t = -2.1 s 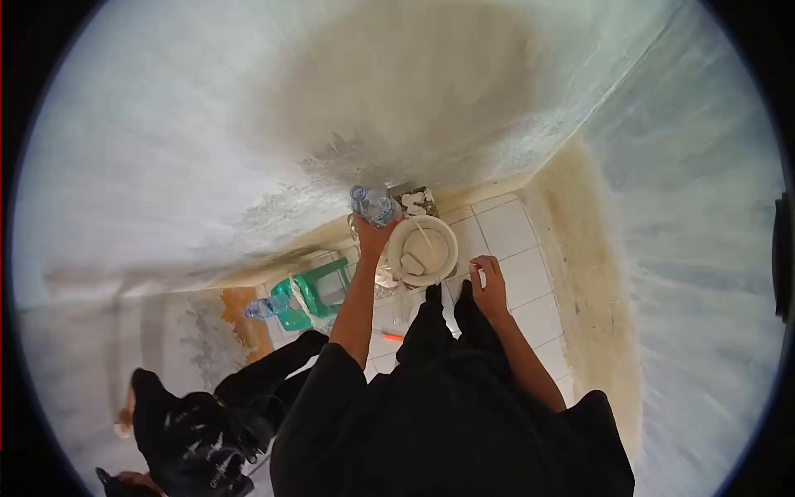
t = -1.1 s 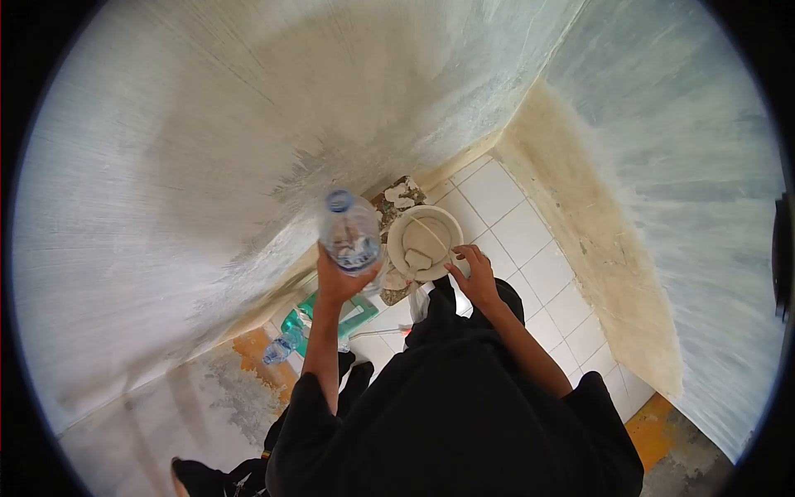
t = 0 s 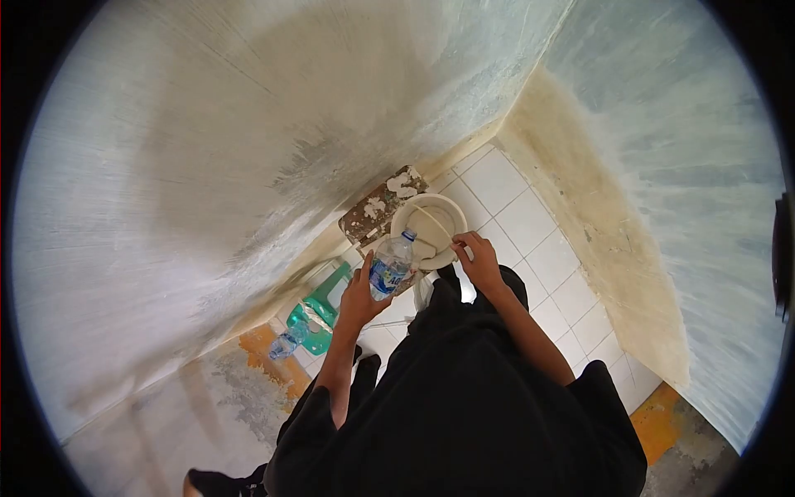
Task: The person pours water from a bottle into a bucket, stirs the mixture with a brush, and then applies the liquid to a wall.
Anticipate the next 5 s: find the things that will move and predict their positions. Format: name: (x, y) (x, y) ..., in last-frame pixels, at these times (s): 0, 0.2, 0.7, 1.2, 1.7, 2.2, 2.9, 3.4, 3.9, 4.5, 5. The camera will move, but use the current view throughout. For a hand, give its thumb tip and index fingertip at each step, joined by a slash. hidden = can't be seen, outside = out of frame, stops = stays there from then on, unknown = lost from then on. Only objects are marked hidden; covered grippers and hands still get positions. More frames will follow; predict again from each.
clear plastic water bottle: (391, 263) (390, 263) (392, 263) (392, 264) (392, 264) (393, 264) (393, 265) (392, 265) (395, 262) (348, 229) (356, 205)
left hand: (390, 299)/(369, 250) (386, 299)/(368, 250) (384, 298)/(370, 250) (384, 300)/(371, 251) (383, 301)/(371, 251) (383, 301)/(372, 251) (383, 301)/(372, 253) (383, 301)/(373, 252) (390, 294)/(373, 250) (374, 236)/(346, 220) (380, 210)/(348, 195)

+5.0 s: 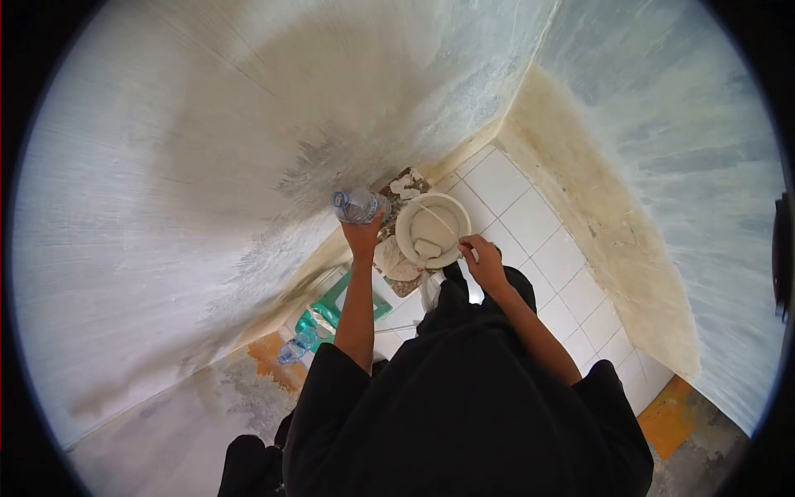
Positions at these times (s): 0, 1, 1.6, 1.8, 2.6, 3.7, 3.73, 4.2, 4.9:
paint-covered brush: (425, 252) (426, 251) (440, 233) (442, 245) (439, 226) (445, 225) (445, 226) (428, 234) (437, 240)
left hand: (383, 211)/(351, 197) (424, 268)/(426, 257) (444, 235)/(444, 227) (443, 250)/(444, 244) (440, 227)/(441, 221) (446, 227)/(445, 222) (446, 229)/(445, 225) (430, 238)/(430, 233) (437, 243)/(436, 238)
right hand: (462, 248)/(463, 243) (468, 237)/(470, 231) stops

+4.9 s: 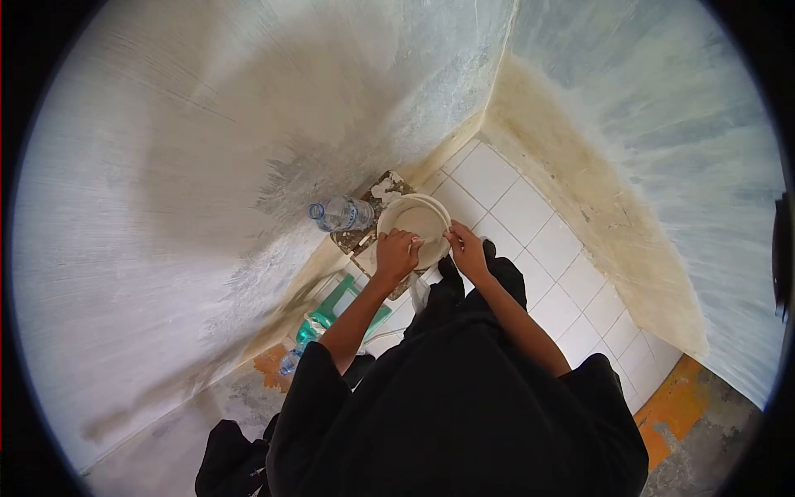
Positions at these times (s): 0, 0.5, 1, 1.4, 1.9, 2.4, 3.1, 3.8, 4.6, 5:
paint-covered brush: (419, 241) (424, 222) (415, 238) (423, 221) (410, 234) (427, 230) (415, 218) (409, 223) (409, 230) (428, 225)
left hand: (418, 244)/(417, 239) (424, 223)/(423, 219) (414, 239)/(412, 236) (424, 223)/(423, 219) (410, 235)/(407, 232) (428, 232)/(426, 228) (414, 224)/(412, 221) (408, 226)/(408, 221) (409, 233)/(407, 230) (429, 225)/(428, 221)

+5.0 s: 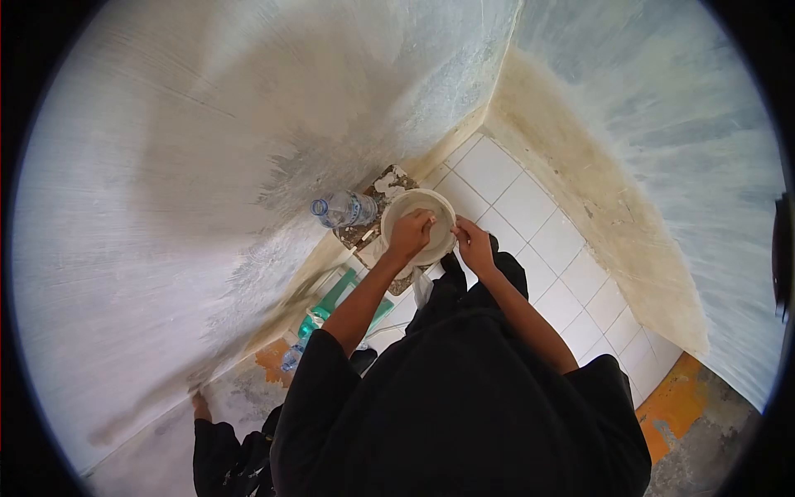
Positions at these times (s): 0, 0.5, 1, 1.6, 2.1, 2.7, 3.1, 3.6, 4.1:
paint-covered brush: (432, 219) (415, 233) (427, 216) (413, 222) (429, 234) (413, 221) (410, 213) (416, 218) (413, 221)
left hand: (434, 219)/(433, 214) (415, 233)/(412, 229) (428, 214)/(426, 211) (411, 223)/(409, 220) (429, 235)/(428, 231) (409, 226)/(407, 219) (410, 226)/(409, 218) (419, 230)/(420, 222) (406, 236)/(406, 231)

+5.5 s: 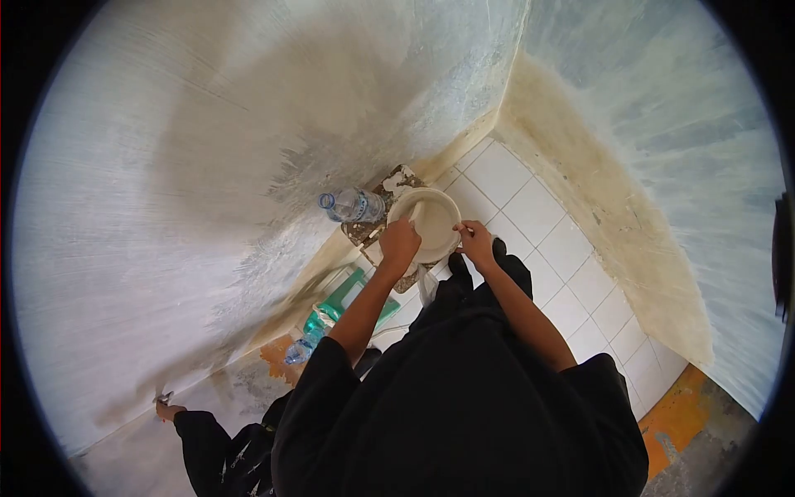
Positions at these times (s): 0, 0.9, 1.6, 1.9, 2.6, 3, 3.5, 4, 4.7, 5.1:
paint-covered brush: (415, 214) (429, 225) (421, 224) (424, 230) (422, 210) (422, 215) (424, 224) (422, 226) (425, 211) (410, 218)
left hand: (411, 227)/(407, 223) (420, 237)/(423, 232) (412, 240)/(411, 236) (416, 243)/(411, 239) (415, 224)/(413, 219) (418, 222)/(410, 219) (422, 222)/(420, 224) (423, 219)/(425, 223) (419, 230)/(421, 219) (407, 232)/(404, 222)

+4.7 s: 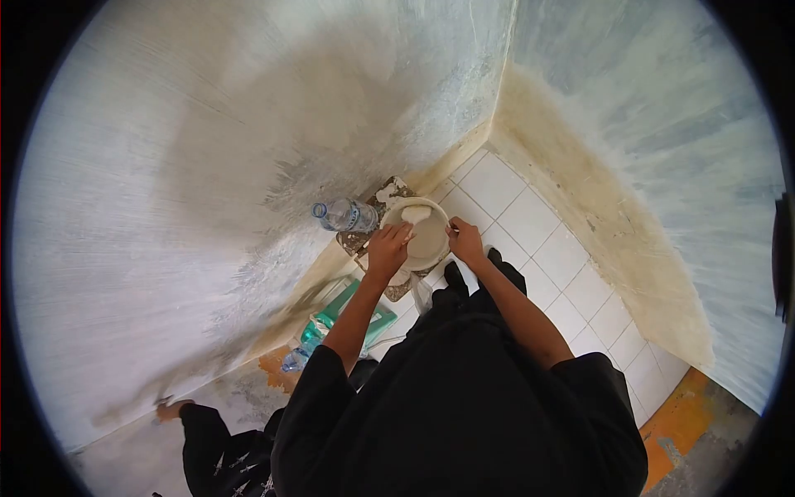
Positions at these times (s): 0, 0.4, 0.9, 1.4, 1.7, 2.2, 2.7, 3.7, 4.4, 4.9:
clear plastic water bottle: (347, 216) (347, 216) (347, 216) (347, 216) (347, 216) (347, 216) (347, 216) (340, 213) (376, 265) (406, 271)
white plastic bucket: (415, 234) (415, 233) (425, 228) (479, 200) (514, 179) (487, 193) (416, 229) stops
paint-covered brush: (414, 219) (400, 226) (401, 227) (444, 194) (475, 172) (449, 197) (412, 231) (403, 237) stops
left hand: (408, 237)/(410, 226) (397, 239)/(394, 230) (396, 239)/(392, 231) (445, 203)/(441, 191) (476, 181)/(475, 168) (445, 188)/(438, 187) (407, 228)/(407, 229) (360, 212)/(329, 205) (384, 294)/(361, 255) (406, 305)/(385, 264)
right hand: (447, 228)/(450, 224) (441, 228)/(447, 223) (431, 220)/(428, 234) (500, 209)/(492, 224) (536, 198)/(525, 213) (503, 201)/(493, 219) (427, 229)/(422, 245) (440, 216)/(434, 224) (445, 214)/(447, 214) (444, 214)/(446, 214)

